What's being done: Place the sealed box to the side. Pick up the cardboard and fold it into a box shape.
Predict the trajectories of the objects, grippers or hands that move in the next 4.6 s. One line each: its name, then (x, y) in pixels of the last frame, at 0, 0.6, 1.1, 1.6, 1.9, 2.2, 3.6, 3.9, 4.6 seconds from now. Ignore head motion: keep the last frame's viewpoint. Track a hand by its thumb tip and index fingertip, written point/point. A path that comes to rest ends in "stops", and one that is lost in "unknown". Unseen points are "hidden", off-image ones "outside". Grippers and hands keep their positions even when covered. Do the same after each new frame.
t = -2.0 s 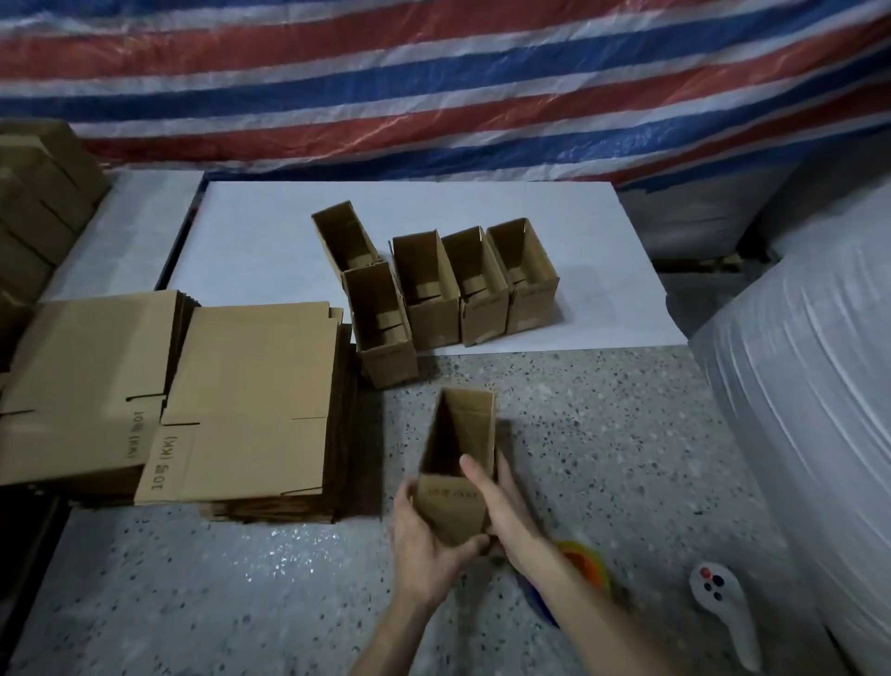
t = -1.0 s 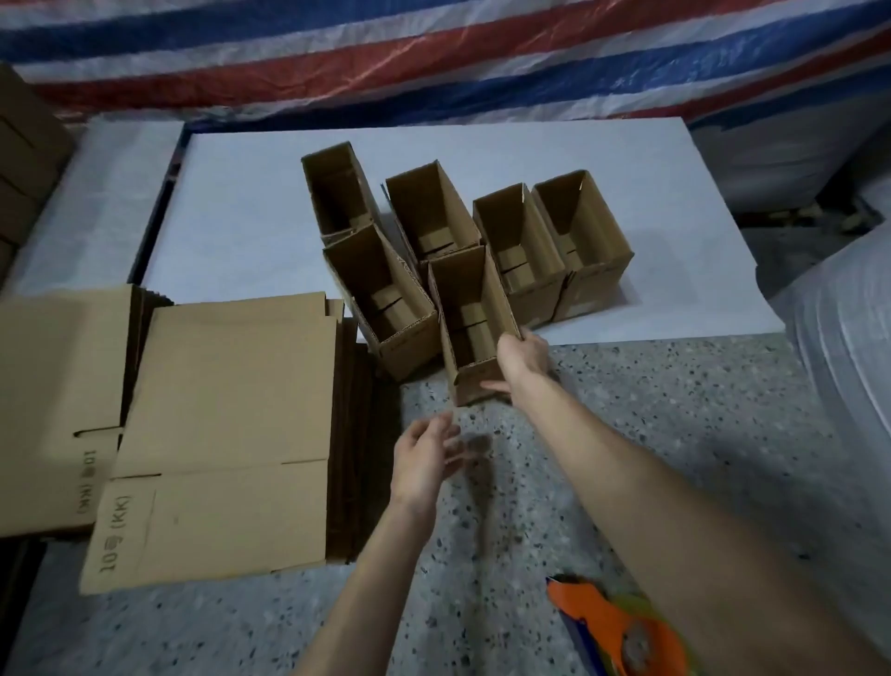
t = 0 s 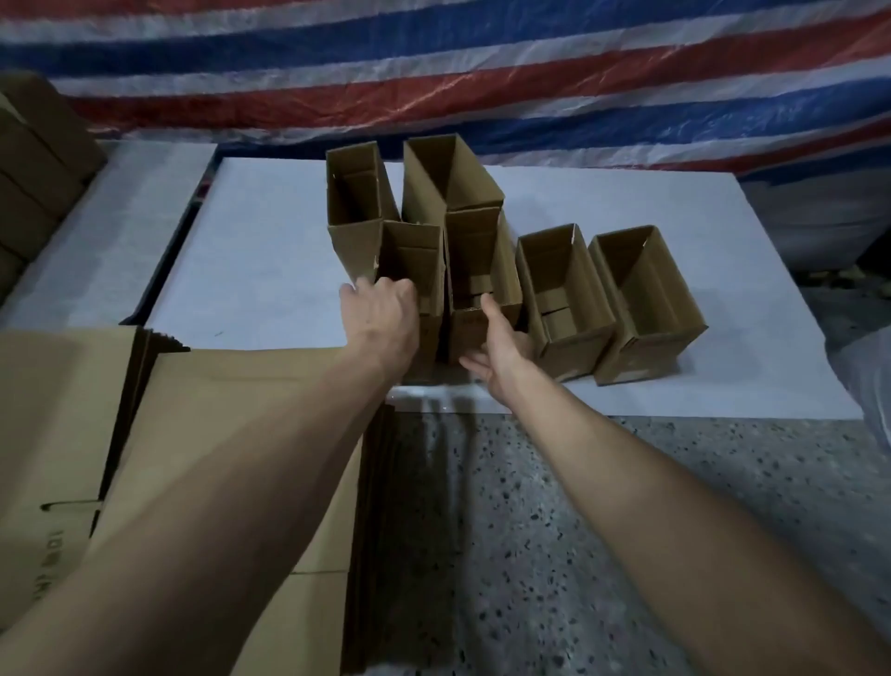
small open cardboard box: (482, 279) (455, 264) (456, 278) stops
small open cardboard box: (411, 286) (373, 278) (372, 289) stops
small open cardboard box: (361, 202) (344, 180) (343, 188) stops
folding cardboard box: (230, 509) (230, 509) (230, 500) (143, 572) outside outside outside outside outside
left hand: (389, 305)/(394, 300) (355, 324)/(356, 312) outside/(317, 532) outside unknown
right hand: (478, 295)/(488, 331) (450, 297)/(455, 328) (335, 510)/(375, 520) (394, 586)/(393, 601) outside outside outside outside outside

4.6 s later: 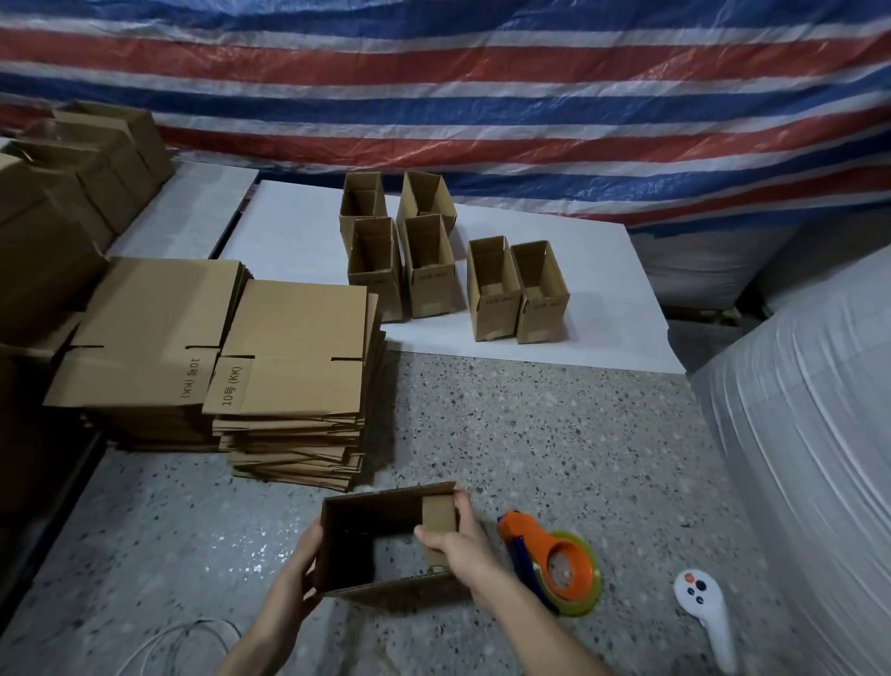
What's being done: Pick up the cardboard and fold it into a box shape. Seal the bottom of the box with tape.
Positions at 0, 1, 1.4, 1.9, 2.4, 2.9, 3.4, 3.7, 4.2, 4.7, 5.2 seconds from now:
orange and blue tape dispenser: (550, 563) (550, 563) (550, 563) (550, 563) (550, 563) (550, 563) (550, 563) (550, 563) (550, 563) (545, 554) (499, 492)
left hand: (304, 522)/(311, 510) (367, 545)/(340, 536) (366, 547)/(342, 532) (364, 546)/(347, 512) (360, 536)/(348, 513) (382, 555)/(358, 510) (383, 562)/(357, 517) (384, 560)/(361, 515) (382, 565)/(349, 506) (385, 574)/(385, 529) (383, 573)/(385, 529)
right hand: (417, 529)/(442, 483) (420, 522)/(454, 483) (427, 560)/(434, 503) (423, 548)/(430, 501) (417, 511)/(448, 470) (436, 538)/(464, 499) (447, 550)/(450, 507) (463, 488)/(446, 509) (451, 533)/(450, 502) (514, 550)/(539, 547) (500, 499)/(503, 505)

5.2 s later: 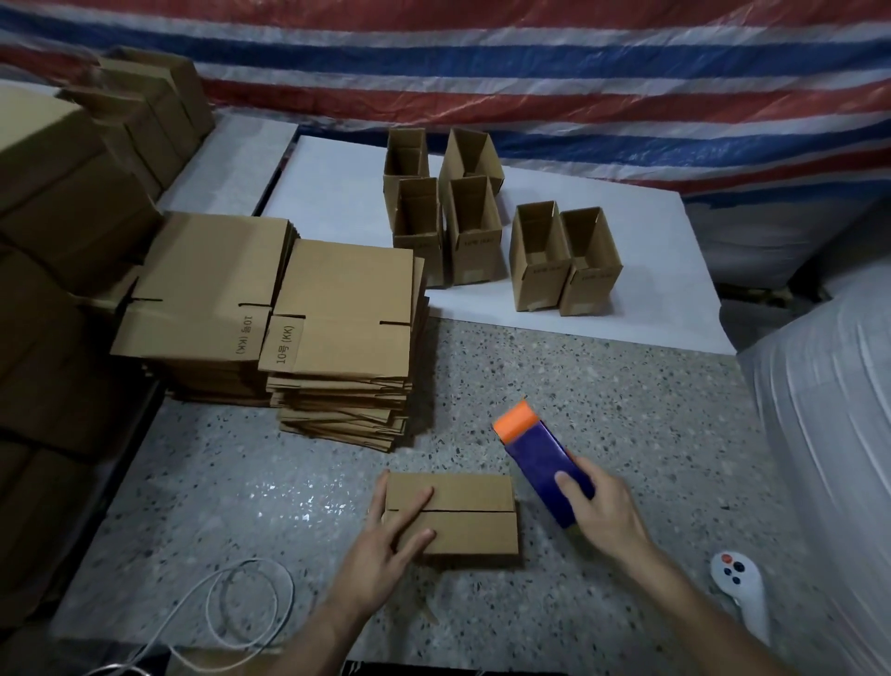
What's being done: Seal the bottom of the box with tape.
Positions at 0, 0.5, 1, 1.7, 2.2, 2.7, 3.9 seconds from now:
orange and blue tape dispenser: (544, 464) (460, 493) (449, 485) (455, 499) (458, 499) (460, 496) (652, 507)
left hand: (432, 533)/(434, 491) (431, 529)/(435, 496) (406, 498)/(415, 487) (370, 525)/(379, 513) (387, 510)/(387, 530) (404, 503)/(397, 477) (418, 538)/(413, 480)
right hand: (550, 471)/(552, 477) (474, 480)/(482, 489) (460, 464)/(480, 482) (463, 480)/(494, 499) (457, 479)/(492, 494) (454, 478)/(481, 492) (650, 493)/(680, 512)

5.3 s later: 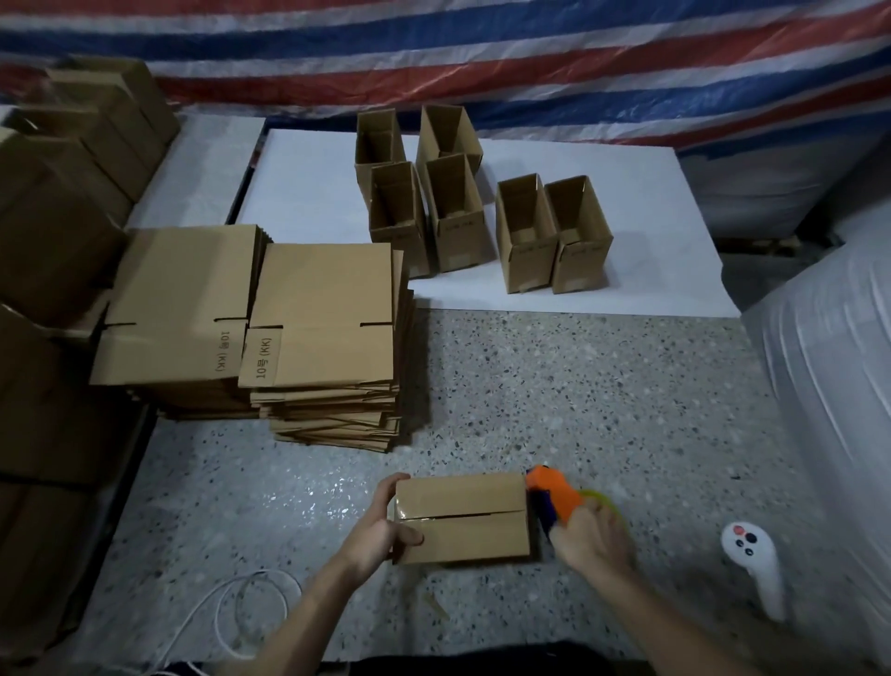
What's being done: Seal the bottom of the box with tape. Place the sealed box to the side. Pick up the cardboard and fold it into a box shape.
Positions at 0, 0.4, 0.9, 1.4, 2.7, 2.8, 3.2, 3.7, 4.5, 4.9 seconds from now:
folding cardboard box: (461, 517) (459, 516) (467, 446) (470, 397) (461, 245) stops
folding cardboard box: (322, 315) (322, 315) (322, 315) (322, 315) (322, 315) (322, 315) (323, 315) (322, 318) (452, 509) (440, 516)
orange and blue tape dispenser: (569, 507) (584, 517) stops
left hand: (413, 537)/(414, 479) (407, 483)/(427, 498) (450, 451)/(420, 435) (462, 456)/(441, 413) (451, 307)/(443, 289) (429, 321)/(423, 303) (378, 371)/(330, 330) (342, 402)/(336, 341) (396, 490)/(379, 479) (404, 492)/(370, 487)
right hand: (552, 511)/(581, 496) (498, 454)/(497, 490) (531, 461)/(522, 434) (477, 451)/(500, 405) (467, 327)/(482, 317) (464, 347)/(474, 336) (390, 357)/(399, 344) (360, 370)/(368, 361) (514, 467)/(513, 474) (483, 507)/(497, 486)

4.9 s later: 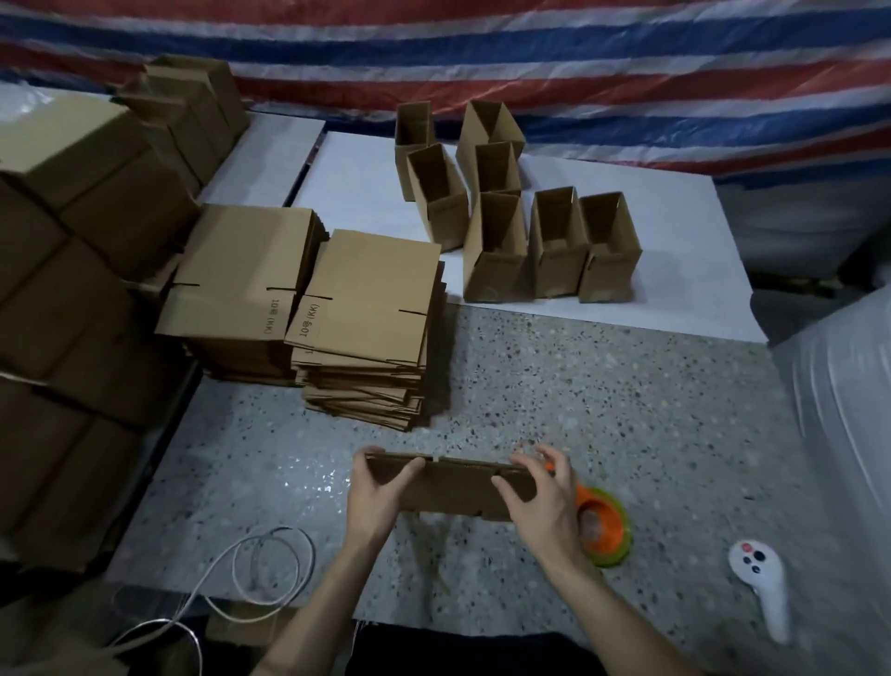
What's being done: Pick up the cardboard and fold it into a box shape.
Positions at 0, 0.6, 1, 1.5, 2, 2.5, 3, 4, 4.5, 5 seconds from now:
folding cardboard box: (452, 486) (444, 491) (439, 448) (463, 473) (484, 500) (476, 489) (482, 503) (481, 497) stops
left hand: (422, 458)/(391, 452) (383, 469)/(374, 489) (410, 506)/(415, 473) (411, 487)/(413, 457) (420, 469)/(423, 447) (418, 460)/(421, 453) (425, 503)/(419, 498) (450, 492)/(440, 477) (441, 491)/(436, 470) (426, 477)/(434, 488)
right hand: (494, 482)/(508, 466) (494, 518)/(500, 437) (484, 505)/(481, 491) (503, 457)/(522, 408) (544, 489)/(537, 471) (518, 480)/(526, 464) (501, 478)/(533, 459) (515, 544)/(520, 500) (508, 518)/(517, 489) (503, 491)/(541, 446)

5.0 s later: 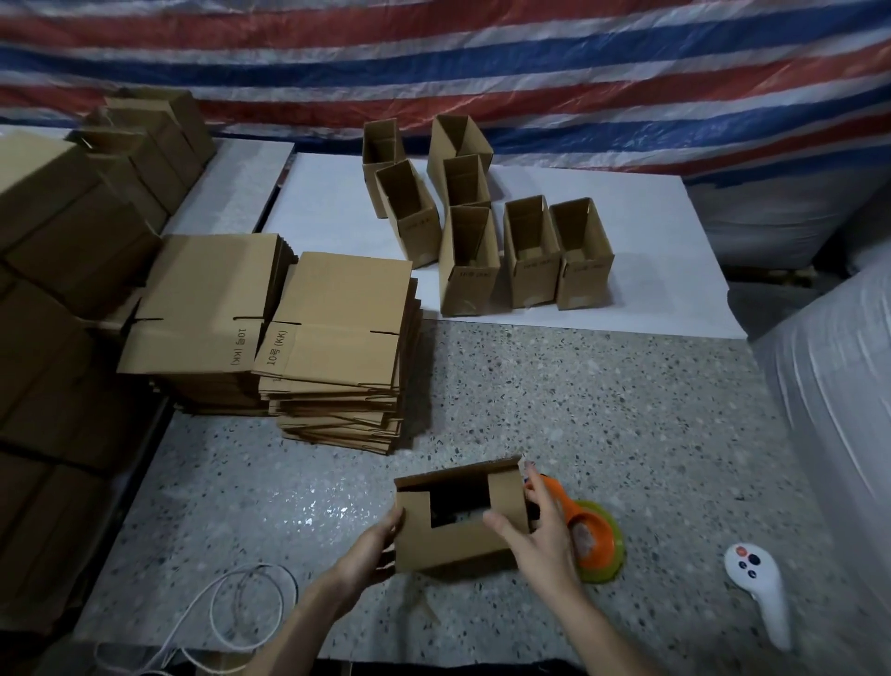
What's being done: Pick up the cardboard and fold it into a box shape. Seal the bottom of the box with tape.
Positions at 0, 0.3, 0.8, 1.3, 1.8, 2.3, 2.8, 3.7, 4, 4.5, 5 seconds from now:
folding cardboard box: (459, 517) (455, 511) (460, 517) (456, 511) (456, 513) (452, 515) (441, 527) (455, 526) (459, 523) (454, 521) (467, 521)
orange and blue tape dispenser: (583, 532) (583, 532) (583, 532) (583, 532) (570, 512) (496, 468) (436, 497) (465, 499) (463, 501) (463, 498) (470, 498)
left hand: (405, 505)/(416, 515) (427, 542)/(412, 507) (424, 534)/(402, 492) (419, 521)/(423, 484) (417, 519)/(425, 485) (418, 516)/(424, 487) (389, 501)/(408, 485) (382, 510)/(388, 511) (402, 514)/(403, 522) (386, 496)/(394, 473) (422, 490)/(415, 471)
right hand: (484, 515)/(522, 464) (482, 504)/(518, 466) (494, 480)/(504, 480) (502, 496)/(515, 477) (547, 532)/(558, 534) (505, 458)/(542, 482) (443, 494)/(488, 496) (458, 490)/(517, 498) (454, 494)/(508, 502) (448, 491)/(498, 500) (454, 494)/(503, 494)

